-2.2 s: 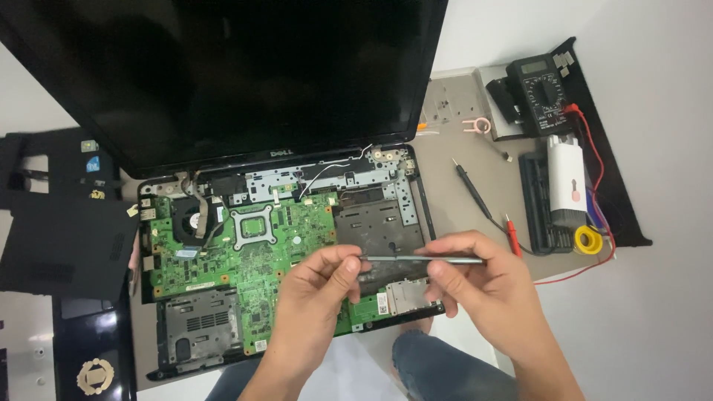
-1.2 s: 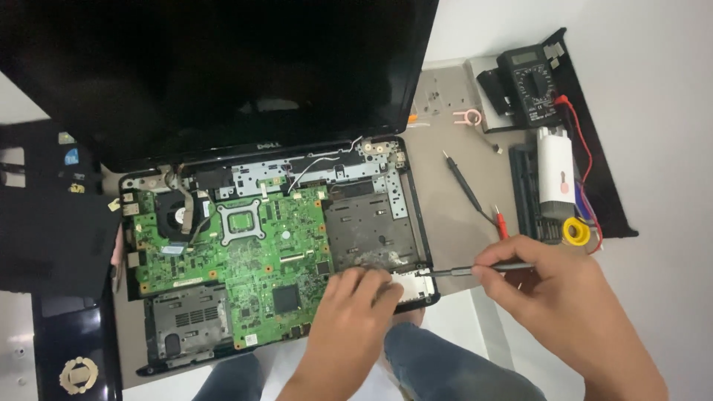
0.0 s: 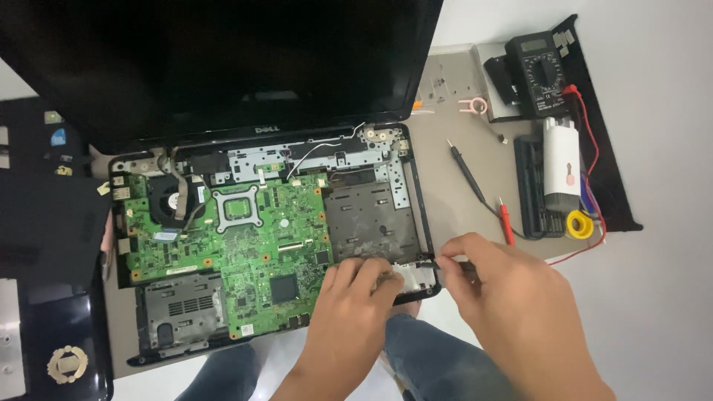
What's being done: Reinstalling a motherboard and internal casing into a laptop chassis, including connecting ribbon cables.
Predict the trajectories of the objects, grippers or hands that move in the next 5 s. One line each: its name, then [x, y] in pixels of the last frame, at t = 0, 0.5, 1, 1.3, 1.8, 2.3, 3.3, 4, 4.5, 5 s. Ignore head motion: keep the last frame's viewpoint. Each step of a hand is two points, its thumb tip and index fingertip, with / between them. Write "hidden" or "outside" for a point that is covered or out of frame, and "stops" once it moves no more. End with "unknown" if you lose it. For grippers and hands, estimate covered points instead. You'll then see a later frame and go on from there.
gray precision screwdriver: [451, 265] [435, 265] [433, 267] [424, 265] [441, 263] [447, 268] [453, 270] [568, 223] [487, 186] [466, 181]
left hand: [402, 295]/[397, 285] [408, 298]/[395, 287] [396, 292]/[392, 288] [380, 291]/[392, 286] [396, 296]/[394, 289] [397, 295]/[393, 288] [407, 301]/[392, 290] [398, 299]/[396, 287] [348, 262]/[352, 250] [348, 265]/[350, 257]
right hand: [452, 266]/[452, 266] [441, 269]/[450, 235] [431, 275]/[426, 249] [429, 263]/[441, 231] [435, 265]/[449, 239] [450, 283]/[458, 267] [452, 278]/[468, 278] [541, 223]/[544, 262] [496, 189]/[487, 212] [479, 185]/[472, 204]

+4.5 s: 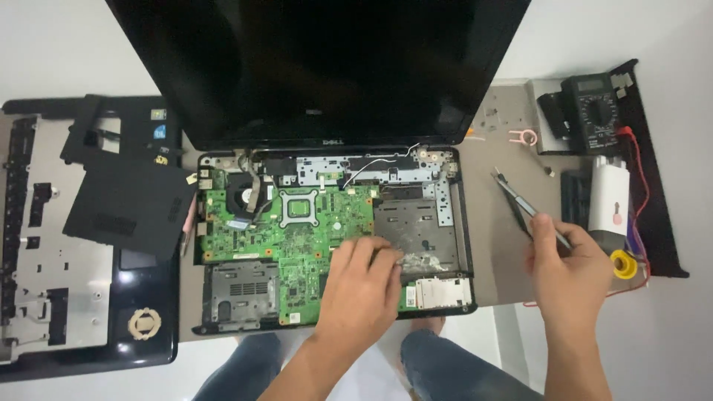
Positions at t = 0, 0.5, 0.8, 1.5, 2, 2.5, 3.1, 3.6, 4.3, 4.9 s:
gray precision screwdriver: [533, 212] [513, 204] [532, 198] [503, 197] [491, 199] [459, 284] [211, 254] [11, 230] [16, 211] [30, 249]
black plastic cover panel: [130, 204] [130, 204] [130, 204] [130, 204] [130, 204] [130, 204] [130, 204] [130, 204] [136, 190] [119, 191]
left hand: [395, 265]/[400, 255] [392, 269]/[394, 262] [387, 271]/[392, 265] [435, 313]/[416, 267] [430, 306]/[417, 268] [454, 329]/[430, 278] [364, 217]/[380, 217] [33, 252]/[26, 244] [97, 214]/[61, 203] [169, 211]/[112, 196]
right hand: [541, 215]/[530, 237] [525, 210]/[515, 227] [554, 206]/[531, 225] [532, 205]/[509, 233] [516, 203]/[492, 226] [492, 257]/[476, 273] [477, 294]/[435, 296] [504, 261]/[490, 262] [520, 263]/[497, 267] [512, 270]/[488, 271]

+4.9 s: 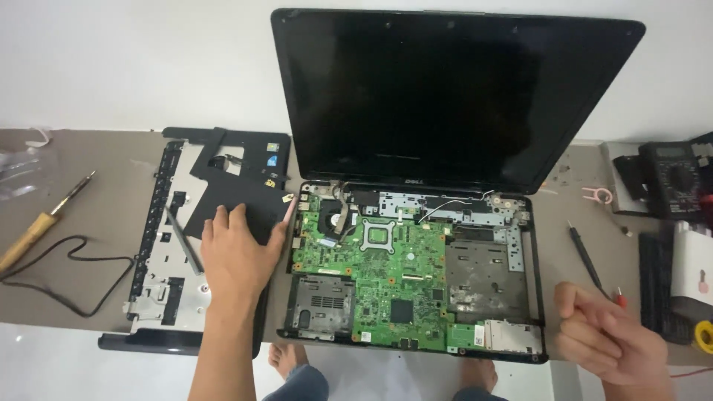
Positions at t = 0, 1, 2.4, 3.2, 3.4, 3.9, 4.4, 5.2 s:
black plastic cover panel: [238, 205] hidden hidden hidden hidden hidden [198, 203] [198, 203]
gray display ribbon cable: [343, 215] [343, 215] [343, 215] [303, 192] [299, 194] [312, 191] [316, 200] [327, 213]
left hand: [279, 225]/[239, 207] [316, 221]/[297, 212] [360, 237]/[324, 224] [277, 193]/[276, 191] [281, 195]/[274, 194] [287, 200]/[273, 194] [300, 214]/[301, 211] [300, 224]/[305, 217]
right hand: [595, 315]/[567, 314] [602, 272]/[600, 279] [526, 267]/[530, 262] [523, 268]/[530, 263] [525, 269]/[528, 266] [527, 275]/[534, 267] [525, 272]/[533, 271] [527, 274]/[539, 274]

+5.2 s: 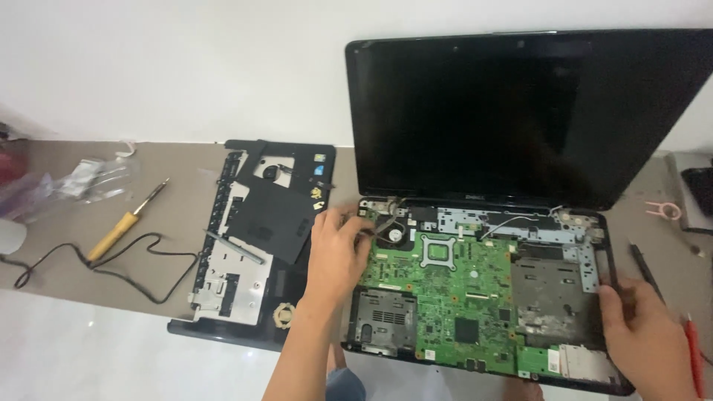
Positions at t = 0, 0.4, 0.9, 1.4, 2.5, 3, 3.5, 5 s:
gray precision screwdriver: [234, 247] [234, 247] [234, 247] hidden hidden [211, 249] [180, 247] [178, 240]
black plastic cover panel: [273, 217] [273, 217] [284, 210] [230, 196] [196, 231] [206, 221] stops
left hand: [365, 234]/[370, 227] [331, 222]/[313, 217] [320, 230]/[294, 216] [229, 231]/[225, 196] [252, 244]/[234, 247] [188, 262]/[186, 262] [167, 267]/[163, 270] [259, 355]/[280, 305]

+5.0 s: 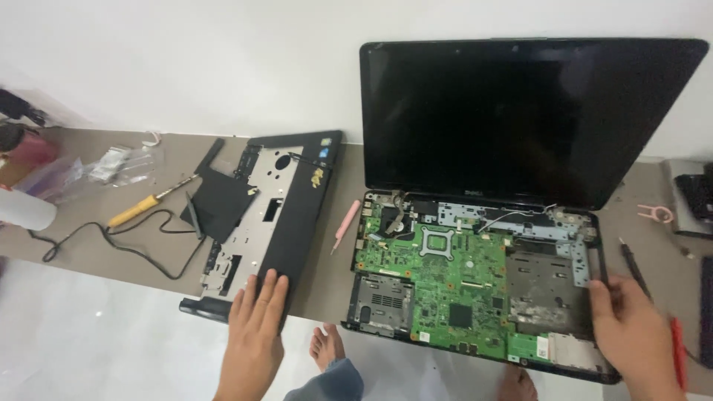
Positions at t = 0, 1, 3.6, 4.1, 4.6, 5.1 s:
black and silver palmrest casing: [273, 223] [275, 205] [502, 351] [515, 361] [513, 358] [512, 349]
left hand: [261, 326]/[284, 280] [229, 317]/[232, 288] unknown
right hand: [597, 283]/[603, 287] [596, 281]/[599, 287] [661, 332]/[625, 317] [672, 342]/[639, 327] [675, 336]/[640, 320] [665, 334]/[630, 322]

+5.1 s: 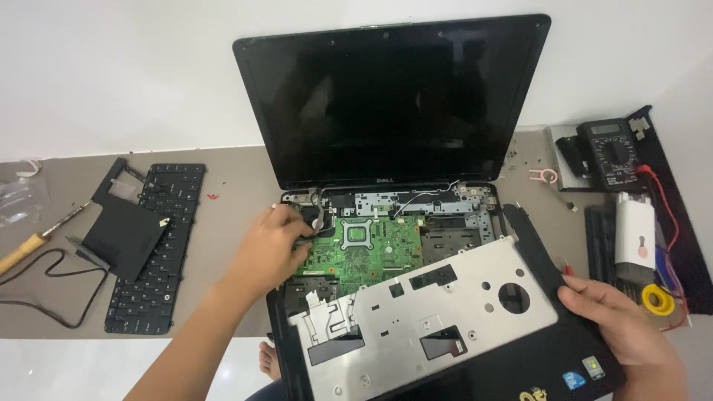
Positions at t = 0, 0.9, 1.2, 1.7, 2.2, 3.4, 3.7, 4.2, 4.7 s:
black and silver palmrest casing: [440, 329] [436, 318] [432, 319] [416, 302] [403, 293] [394, 263] stops
gray display ribbon cable: [317, 218] [318, 215] [315, 214] [303, 196] [299, 195] [315, 221] stops
left hand: [306, 246]/[307, 231] [300, 240]/[302, 235] [301, 237]/[292, 230] [289, 198]/[288, 217] [287, 198]/[289, 201] [292, 246]/[278, 233] [294, 248]/[279, 232] [293, 251]/[275, 234] [292, 251]/[277, 227]
right hand: [558, 289]/[533, 284] [553, 290]/[524, 286] [551, 292]/[523, 283] [534, 287]/[507, 284] [517, 274]/[492, 268] [498, 250]/[508, 252] [492, 257]/[504, 244] [483, 249]/[500, 220] [476, 240]/[494, 218]

